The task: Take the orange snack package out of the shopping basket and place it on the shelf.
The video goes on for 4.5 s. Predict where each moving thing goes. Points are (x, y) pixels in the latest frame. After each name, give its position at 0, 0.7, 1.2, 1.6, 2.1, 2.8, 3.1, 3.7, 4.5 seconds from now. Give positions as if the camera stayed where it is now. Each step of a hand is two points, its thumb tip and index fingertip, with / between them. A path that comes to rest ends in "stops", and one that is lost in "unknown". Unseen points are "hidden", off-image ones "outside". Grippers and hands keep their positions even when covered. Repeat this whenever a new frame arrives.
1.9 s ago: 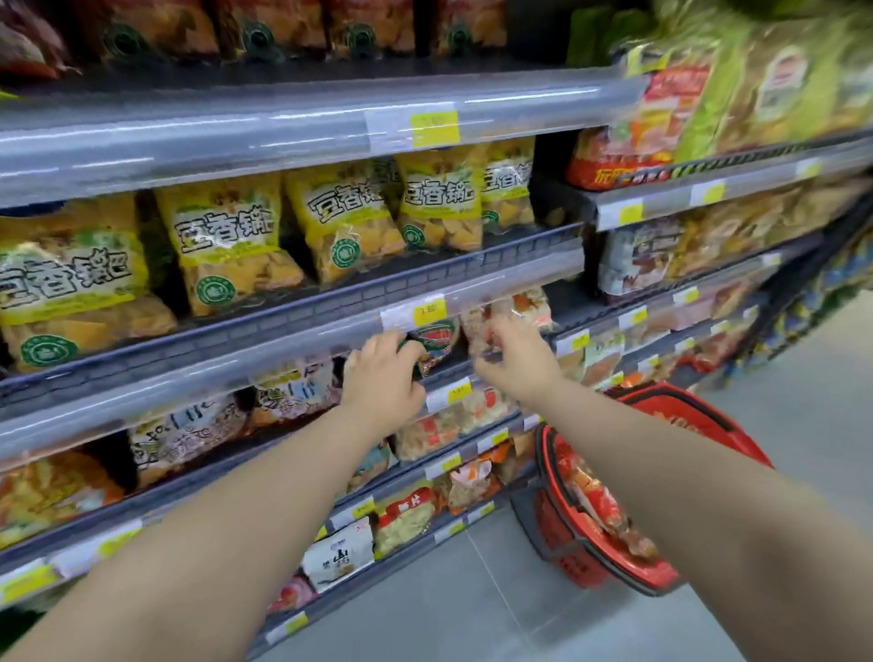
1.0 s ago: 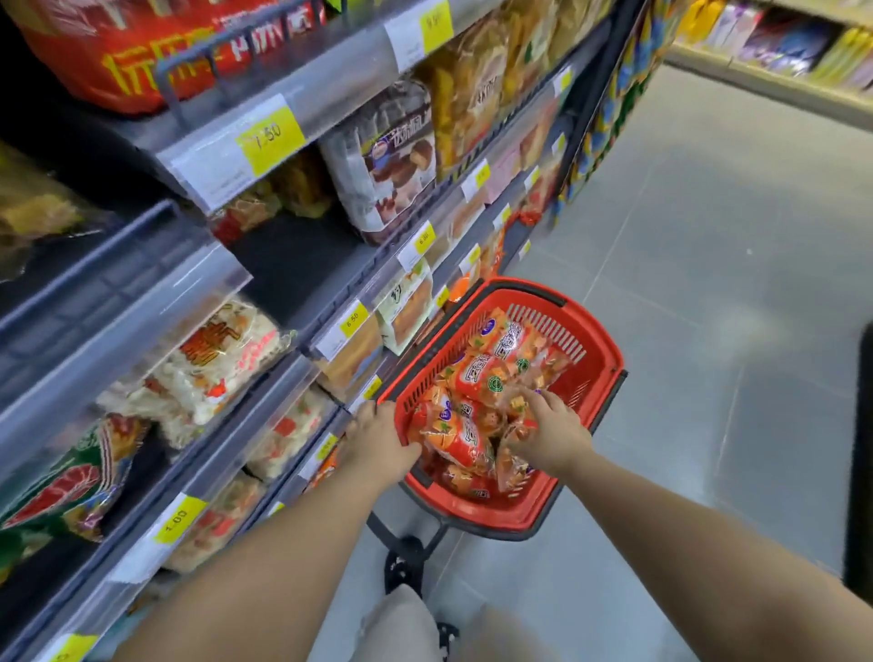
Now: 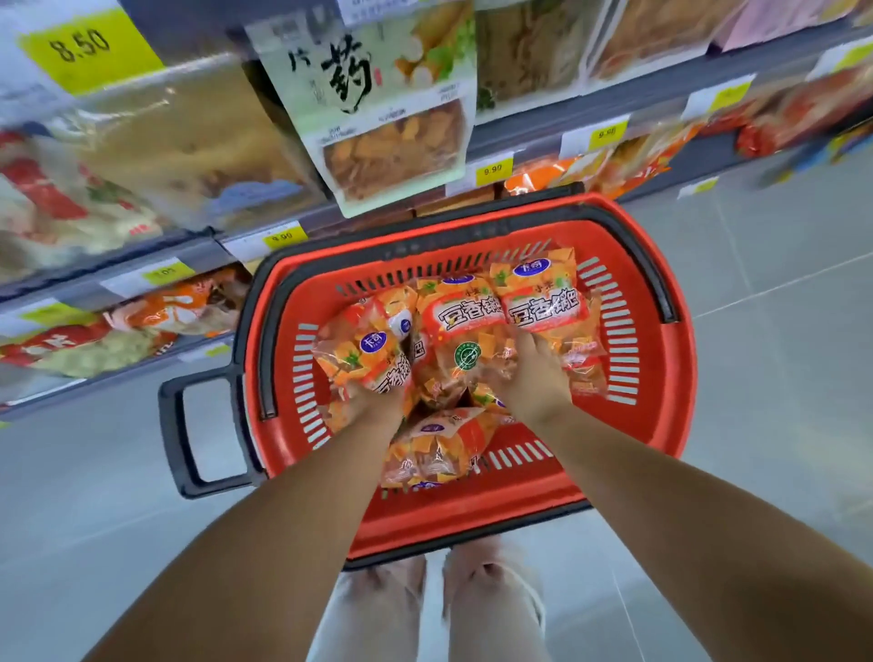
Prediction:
orange snack package: (464, 328) (460, 344) (418, 298) hidden hidden hidden hidden hidden hidden
orange snack package: (366, 355) (358, 367) (108, 373) hidden hidden hidden hidden hidden hidden
left hand: (395, 385)/(345, 380) (373, 380)/(306, 367) (97, 514)/outside unknown
right hand: (482, 366)/(509, 325) (453, 356)/(500, 306) (392, 414)/(470, 262) unknown

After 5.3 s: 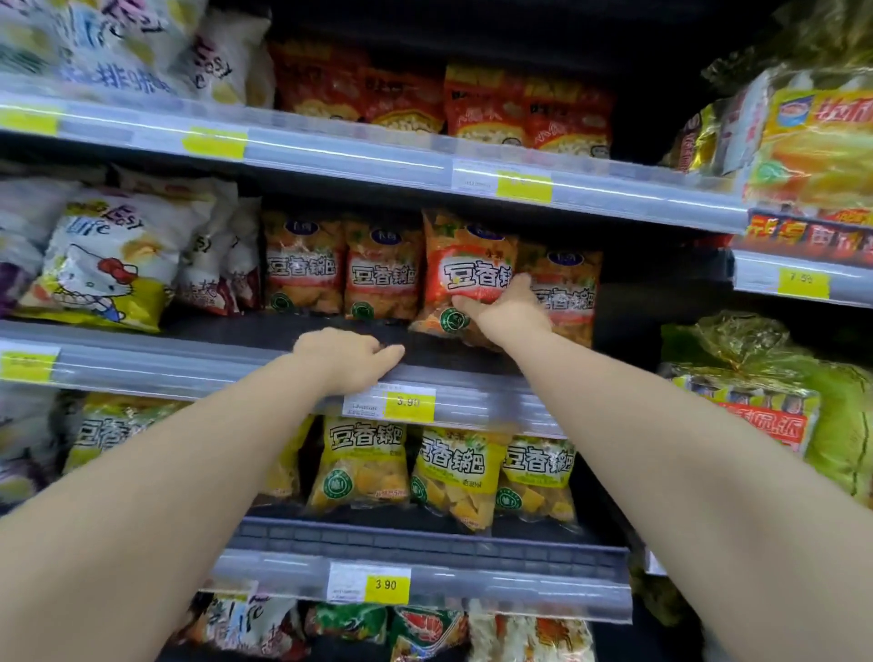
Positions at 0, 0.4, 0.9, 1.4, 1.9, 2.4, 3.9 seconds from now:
left hand: (401, 345)/(380, 342) (398, 343)/(380, 356) (392, 341)/(371, 340) (589, 633)/(569, 545) outside outside outside
right hand: (454, 296)/(513, 282) (438, 309)/(500, 277) (456, 318)/(500, 304) (688, 633)/(712, 552) outside outside outside

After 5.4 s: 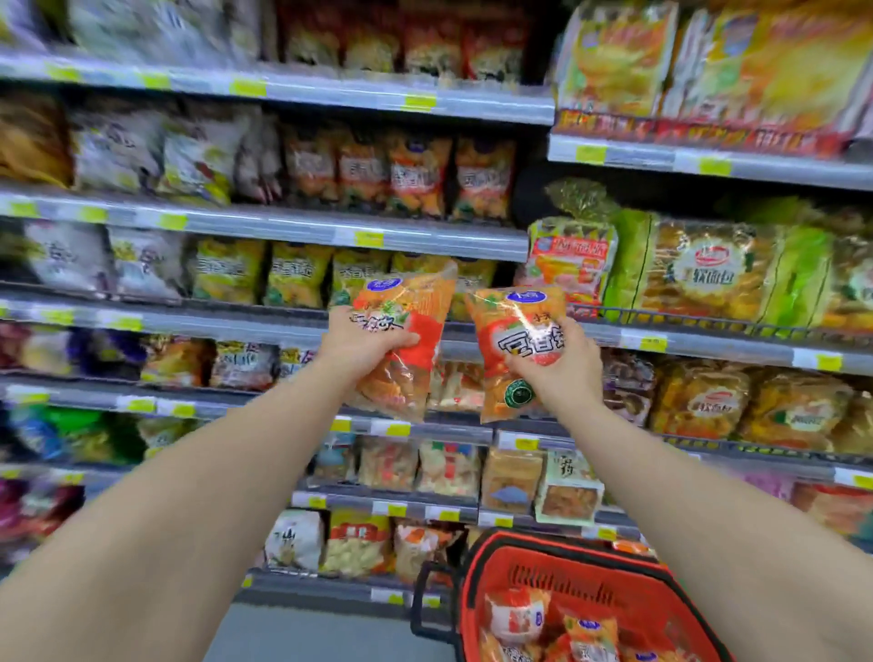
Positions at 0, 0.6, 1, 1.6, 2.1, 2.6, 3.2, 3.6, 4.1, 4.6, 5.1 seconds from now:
orange snack package: (521, 348) (346, 226) (344, 185) (343, 163) (340, 164) (330, 161) (318, 156) (310, 153) stops
orange snack package: (400, 338) (197, 228) (236, 189) (244, 187) (239, 183) (268, 169) (259, 155) (274, 184) (247, 166) (260, 150) (265, 158)
left hand: (421, 337)/(381, 319) (221, 223)/(192, 213) (254, 179)/(253, 195) (258, 156)/(264, 191) (257, 157)/(269, 188) (273, 124)/(274, 159) (237, 172)/(248, 169) (256, 221)/(260, 202) (233, 224)/(247, 206) (231, 225)/(245, 211) (229, 225)/(242, 212)
right hand: (504, 353)/(552, 318) (329, 223)/(383, 198) (333, 173)/(369, 153) (335, 167)/(354, 162) (338, 168)/(355, 164) (303, 177)/(318, 154) (279, 171)/(314, 160) (294, 163)/(311, 165) (256, 180)/(295, 149) (269, 171)/(291, 136) (274, 188)/(302, 162)

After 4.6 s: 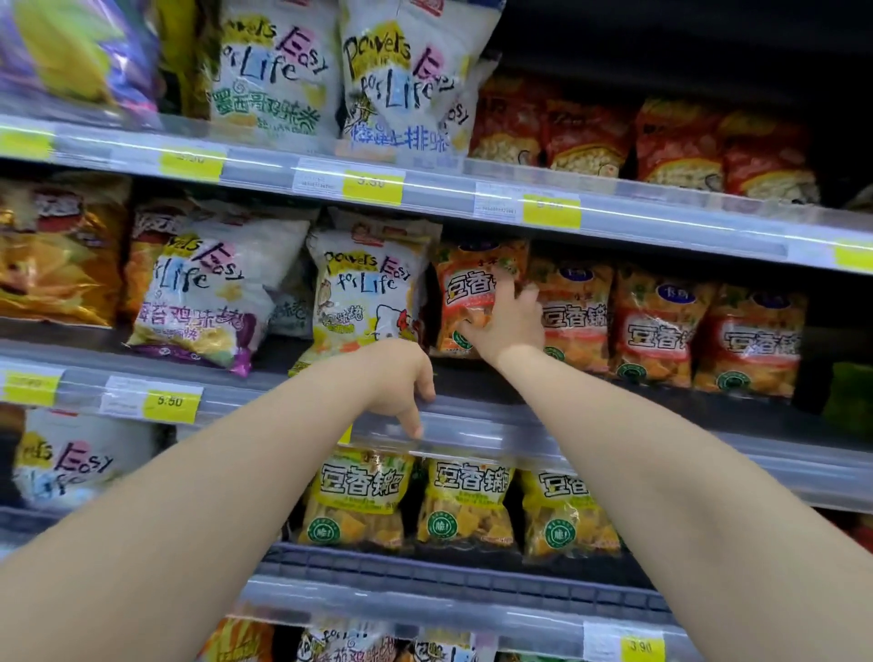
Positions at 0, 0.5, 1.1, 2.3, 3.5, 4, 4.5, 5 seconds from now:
left hand: (427, 431)/(434, 393) (426, 432)/(431, 396) (666, 590)/(669, 507) outside outside outside outside outside
right hand: (458, 320)/(497, 270) (457, 344)/(496, 304) (776, 631)/(818, 575) outside outside outside outside outside

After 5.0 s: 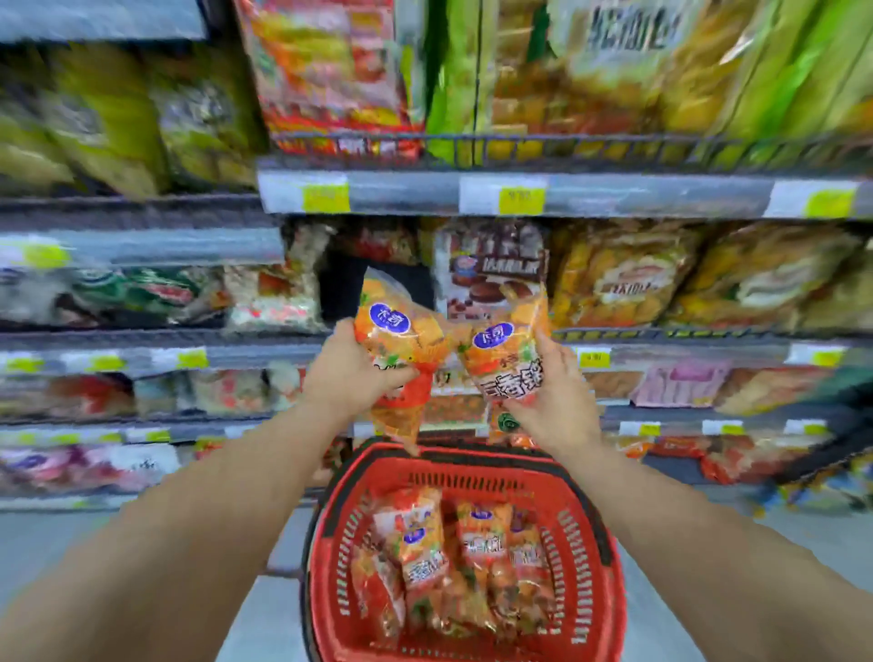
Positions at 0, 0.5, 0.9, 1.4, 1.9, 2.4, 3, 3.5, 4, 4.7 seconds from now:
orange snack package: (506, 369) (276, 184) outside outside outside outside outside stops
orange snack package: (398, 355) outside outside outside outside outside outside outside outside outside
left hand: (415, 372)/(378, 341) outside outside outside outside outside outside outside outside (155, 395)/(178, 323)
right hand: (499, 400)/(539, 327) (240, 252)/(273, 101) outside outside outside outside outside outside outside (216, 434)/(273, 397)

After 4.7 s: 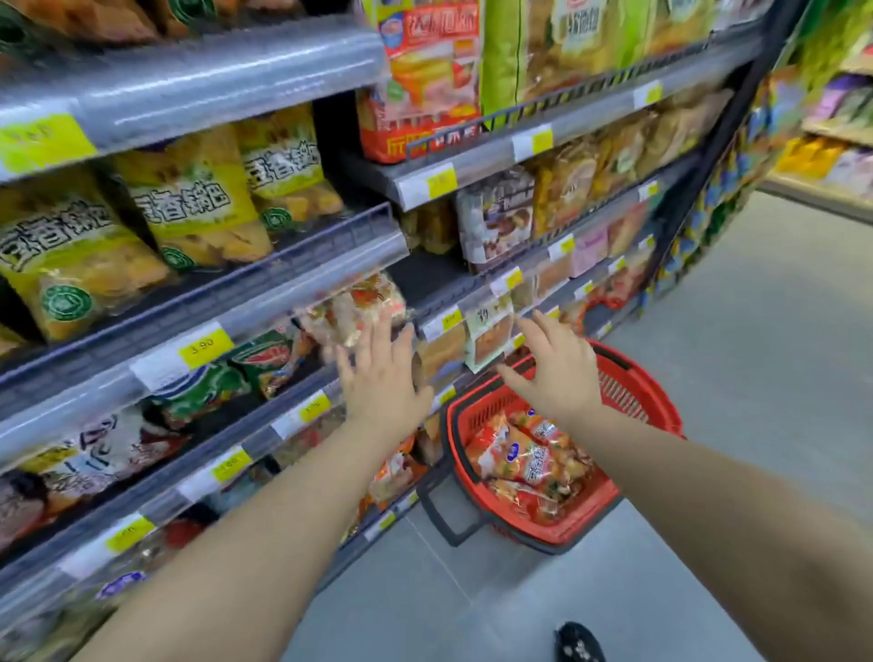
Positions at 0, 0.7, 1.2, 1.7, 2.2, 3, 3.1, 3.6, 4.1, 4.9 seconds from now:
orange snack package: (540, 429) (540, 429) (540, 429) (547, 427) (542, 430) (514, 327) (494, 317) (356, 256) (16, 54) outside
orange snack package: (527, 461) (527, 461) (527, 461) (525, 461) (527, 457) (495, 350) (469, 346) (100, 416) outside outside
left hand: (427, 378)/(406, 319) (553, 463)/(519, 429) (540, 449)/(510, 433) (534, 446)/(508, 475) (529, 447)/(509, 471) (508, 333)/(443, 336) (489, 328)/(407, 335) (97, 355)/outside unknown
right hand: (499, 365)/(516, 318) (617, 446)/(614, 404) (580, 423)/(578, 394) (561, 429)/(566, 411) (542, 440)/(554, 418) (547, 339)/(537, 295) (531, 333)/(523, 287) (401, 291)/(397, 196) outside outside

